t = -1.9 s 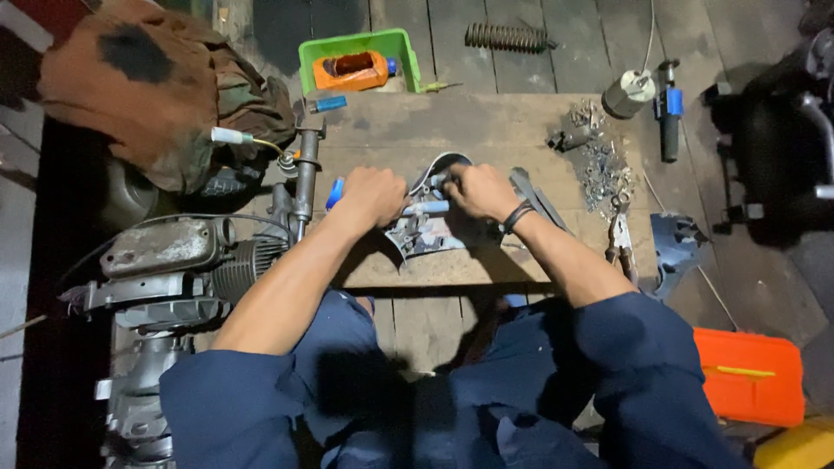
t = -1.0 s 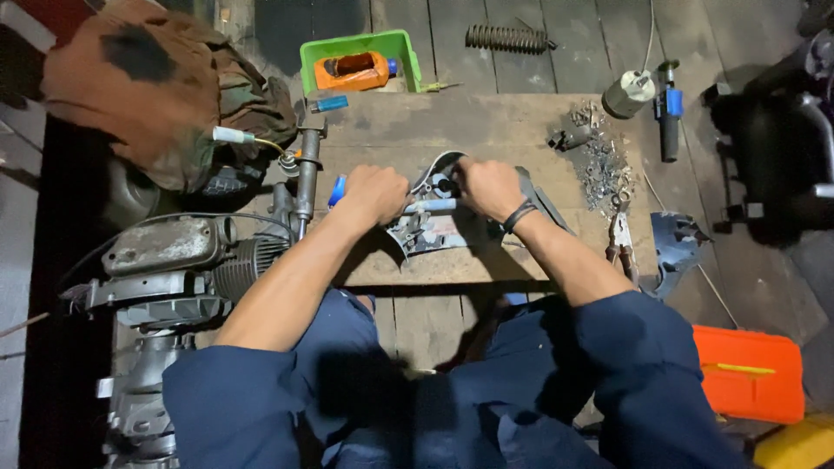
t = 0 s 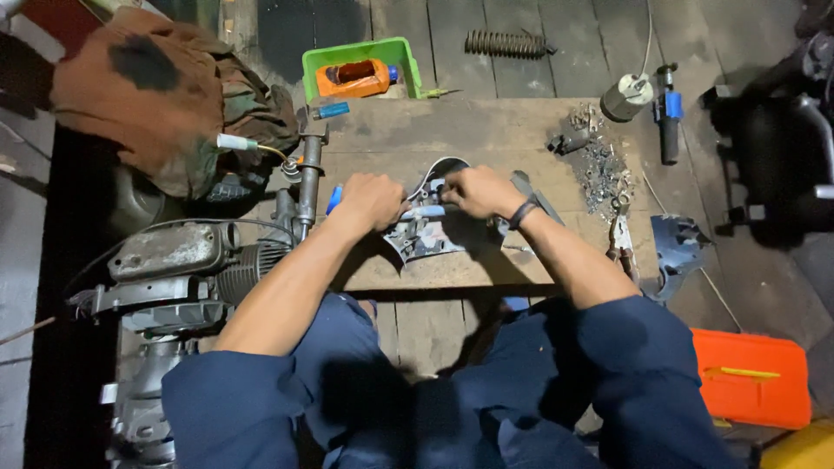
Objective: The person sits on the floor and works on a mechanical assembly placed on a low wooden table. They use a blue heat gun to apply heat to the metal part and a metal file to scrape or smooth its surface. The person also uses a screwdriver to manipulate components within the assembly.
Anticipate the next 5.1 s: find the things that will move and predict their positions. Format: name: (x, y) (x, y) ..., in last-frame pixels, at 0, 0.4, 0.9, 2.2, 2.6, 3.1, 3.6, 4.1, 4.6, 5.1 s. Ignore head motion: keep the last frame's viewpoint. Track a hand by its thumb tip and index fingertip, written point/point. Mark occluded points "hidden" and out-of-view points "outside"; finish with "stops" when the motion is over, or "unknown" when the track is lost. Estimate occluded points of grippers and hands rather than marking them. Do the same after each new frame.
blue and grey metal handlebar housing: (424, 221) (433, 221) (428, 220) (421, 213) (438, 222) (438, 209) (441, 182) (434, 188) (429, 188) (435, 184)
long thin round metal file: hidden (561, 248) (561, 248) (539, 222) (544, 219) (534, 209) (511, 188) (507, 187) (520, 177) (516, 189)
short dark screwdriver bit tool: hidden (527, 166) hidden (560, 197) stops
left hand: (401, 208)/(389, 205) (390, 212)/(374, 210) (382, 211)/(377, 200) (353, 227)/(372, 192) (371, 223)/(402, 200) (378, 239)/(397, 190) (394, 198)/(399, 149) (404, 170)/(377, 185) (395, 163)/(373, 191) (434, 169)/(396, 176)
right hand: (445, 198)/(451, 196) (533, 173)/(535, 168) (546, 203)/(558, 197) (547, 218)/(554, 228) (540, 230)/(555, 213) (514, 216)/(530, 213) (501, 203)/(509, 187) (500, 201)/(505, 185) (508, 192)/(507, 188) (504, 196)/(503, 192)

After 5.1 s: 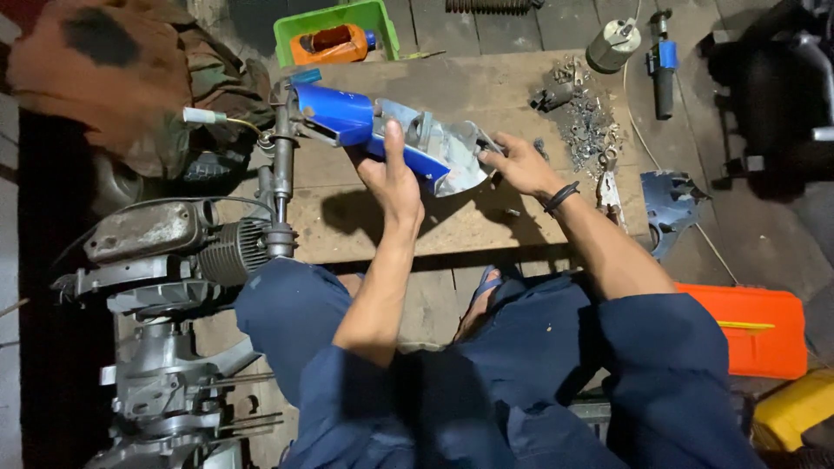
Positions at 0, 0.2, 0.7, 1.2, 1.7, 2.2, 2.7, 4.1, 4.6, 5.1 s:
blue and grey metal handlebar housing: (407, 143) (413, 143) (416, 148) (400, 138) (380, 124) (380, 124) (379, 123) (389, 115) stops
long thin round metal file: (494, 146) (487, 152) (481, 167) (454, 184) (507, 160) (464, 132) (469, 117) stops
left hand: (398, 123)/(363, 136) (406, 121)/(373, 133) (420, 114)/(396, 122) (391, 78)/(391, 97) (352, 65)/(350, 85) (362, 68)/(349, 93) (371, 70)/(368, 86) (379, 65)/(369, 89) stops
right hand: (482, 154)/(482, 150) (479, 161)/(480, 160) (473, 173)/(475, 170) (452, 186)/(451, 197) (498, 135)/(490, 109) (461, 119)/(467, 135) (431, 146)/(444, 157) stops

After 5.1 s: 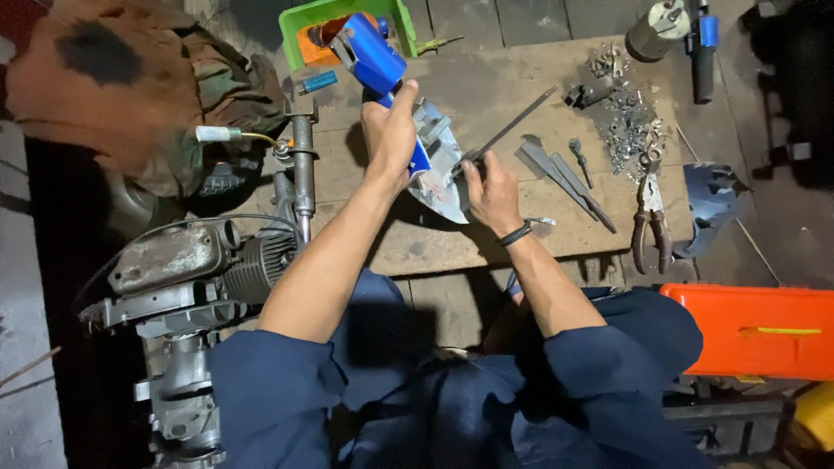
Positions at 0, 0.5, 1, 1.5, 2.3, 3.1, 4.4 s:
blue and grey metal handlebar housing: (422, 139) (420, 137) (422, 136) (422, 139) (420, 138) (401, 143) (405, 142)
long thin round metal file: (506, 130) (500, 135) (515, 138) (503, 134) (510, 151) (508, 151) (504, 161)
left hand: (410, 85)/(403, 108) (407, 79)/(399, 99) (411, 79)/(406, 103) (410, 81)/(400, 103) (408, 80)/(397, 107) (370, 86)/(367, 95) (374, 87)/(371, 99)

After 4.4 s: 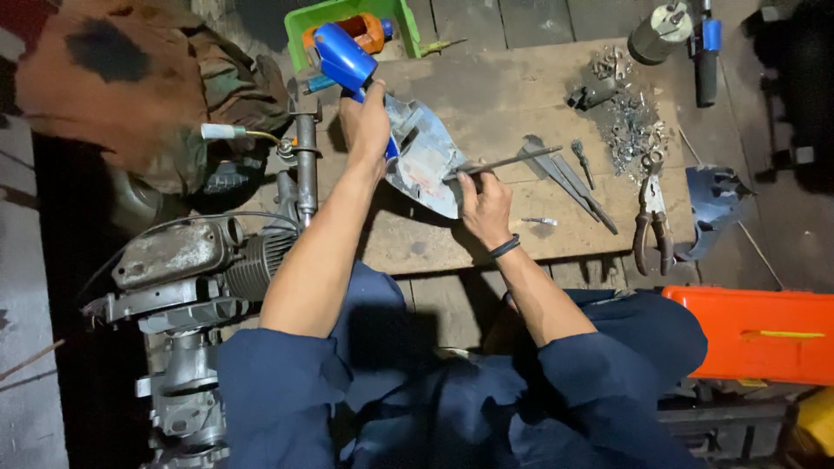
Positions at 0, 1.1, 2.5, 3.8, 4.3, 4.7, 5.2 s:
long thin round metal file: (506, 162) (512, 167) (510, 167) (508, 177) stops
right hand: (462, 174)/(465, 173) (466, 172)/(465, 169) (467, 178)/(479, 190) (466, 181)/(470, 174) (466, 183)/(474, 174) (463, 185)/(471, 175) (460, 186)/(461, 179)

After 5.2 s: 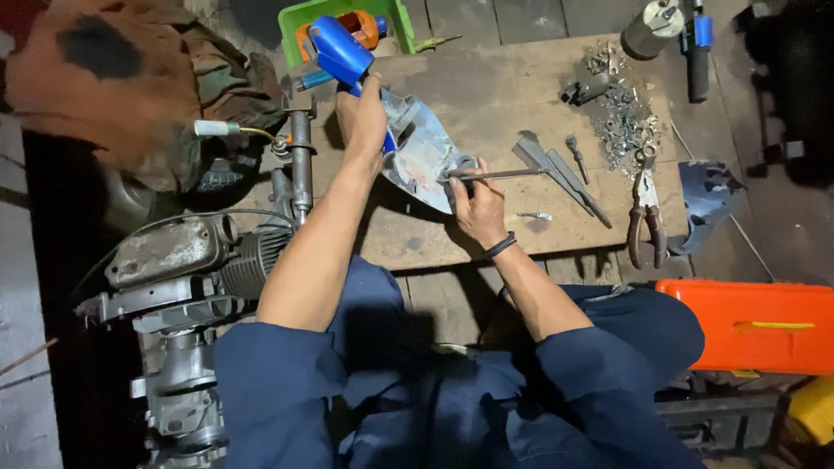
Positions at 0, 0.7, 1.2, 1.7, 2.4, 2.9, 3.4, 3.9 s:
blue and grey metal handlebar housing: (404, 137) (404, 136) (404, 137) (418, 135) stops
long thin round metal file: (496, 175) (502, 177) (501, 179) (518, 156) (499, 145) (492, 144) (500, 140) (502, 133)
left hand: (375, 79)/(371, 93) (373, 81)/(371, 95) (374, 81)/(370, 95) (399, 69)/(394, 76) (411, 71)/(412, 103) (408, 71)/(405, 104) (405, 72)/(403, 102) (409, 72)/(405, 109)
right hand: (455, 181)/(455, 174) (462, 176)/(465, 169) (461, 177)/(464, 170) (476, 165)/(484, 178) (456, 161)/(464, 163) (451, 164)/(466, 179) (454, 163)/(462, 164) (458, 157)/(476, 172)

